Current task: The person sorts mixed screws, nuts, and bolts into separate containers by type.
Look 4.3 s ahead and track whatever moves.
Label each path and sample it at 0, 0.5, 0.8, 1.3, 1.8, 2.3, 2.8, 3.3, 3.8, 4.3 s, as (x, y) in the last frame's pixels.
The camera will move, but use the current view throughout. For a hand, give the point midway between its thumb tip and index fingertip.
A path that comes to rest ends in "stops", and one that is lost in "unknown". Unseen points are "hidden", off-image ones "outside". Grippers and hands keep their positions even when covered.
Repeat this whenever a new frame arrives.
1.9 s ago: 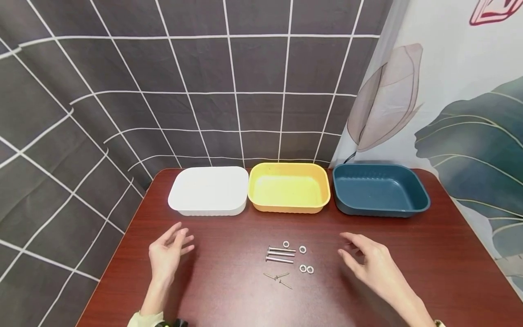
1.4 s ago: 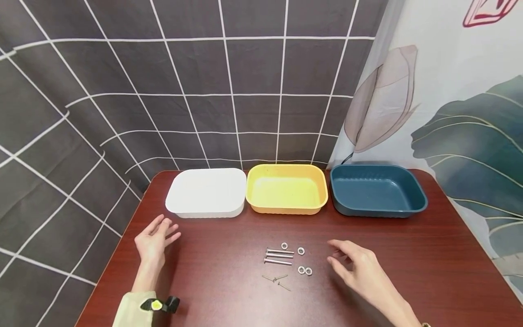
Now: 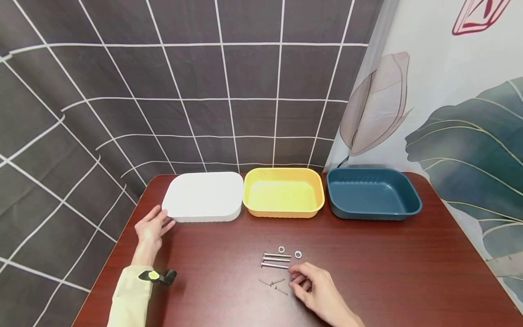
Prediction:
small thin screw: (281, 291) (281, 291) (281, 291) (281, 291) (281, 291) (281, 288) (282, 282) (281, 246) (266, 226) (242, 201)
right hand: (293, 281) (288, 287) (286, 289) (285, 290) (283, 292) (285, 292) (288, 287) (288, 253) (271, 231) (248, 207)

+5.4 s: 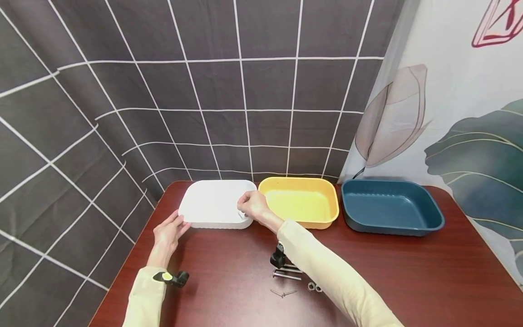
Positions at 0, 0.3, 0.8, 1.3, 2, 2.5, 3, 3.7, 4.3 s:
right hand: (243, 207) (248, 208) (261, 215) (272, 231) (282, 254) (287, 266) (284, 280) (281, 291) (281, 296)

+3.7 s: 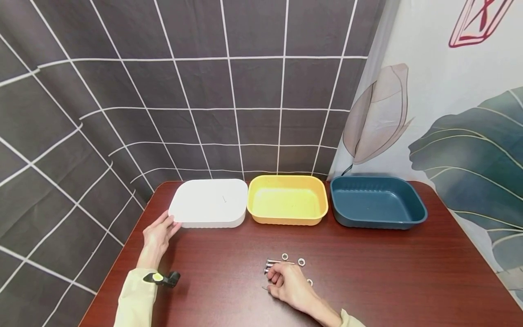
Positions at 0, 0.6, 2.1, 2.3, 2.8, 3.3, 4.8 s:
small thin screw: (266, 289) (269, 288) (260, 242) (254, 233) (237, 213) (230, 208) (224, 198)
right hand: (272, 287) (272, 291) (267, 247) (259, 239) (242, 218) (236, 212) (254, 219)

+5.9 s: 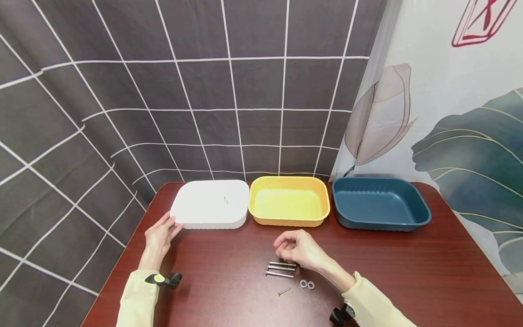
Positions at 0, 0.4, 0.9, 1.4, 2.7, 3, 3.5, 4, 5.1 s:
small thin screw: (284, 291) (284, 291) (284, 291) (284, 291) (281, 292) (279, 287) (270, 261) (262, 242) (230, 210)
right hand: (280, 254) (282, 264) (282, 277) (283, 288) (286, 296) (285, 289) (277, 264) (265, 246) (235, 216)

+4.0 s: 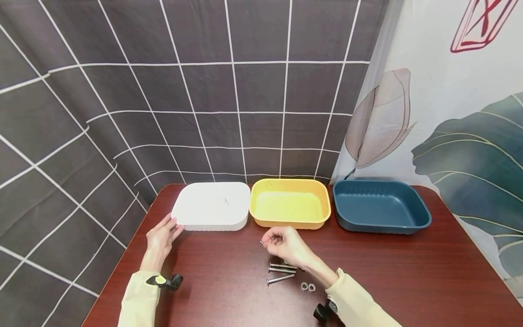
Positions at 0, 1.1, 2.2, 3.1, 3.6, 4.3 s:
small thin screw: (263, 243) (231, 211) (235, 213) stops
left hand: (175, 218) (175, 218) (175, 218) (181, 220) (231, 225) (255, 218)
right hand: (267, 248) (237, 217) (239, 205) (281, 210) (292, 218) (302, 224)

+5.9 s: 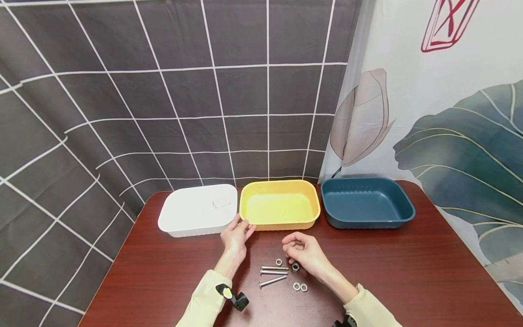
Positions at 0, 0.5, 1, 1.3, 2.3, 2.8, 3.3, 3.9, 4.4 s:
long silver bolt: (273, 281) (273, 281) (273, 281) (273, 281) (272, 282) (273, 285) (273, 287) (274, 274) (286, 236)
right hand: (287, 249) (284, 255) (280, 266) (278, 271) (273, 282) (273, 288) (277, 291) (278, 275) (287, 236)

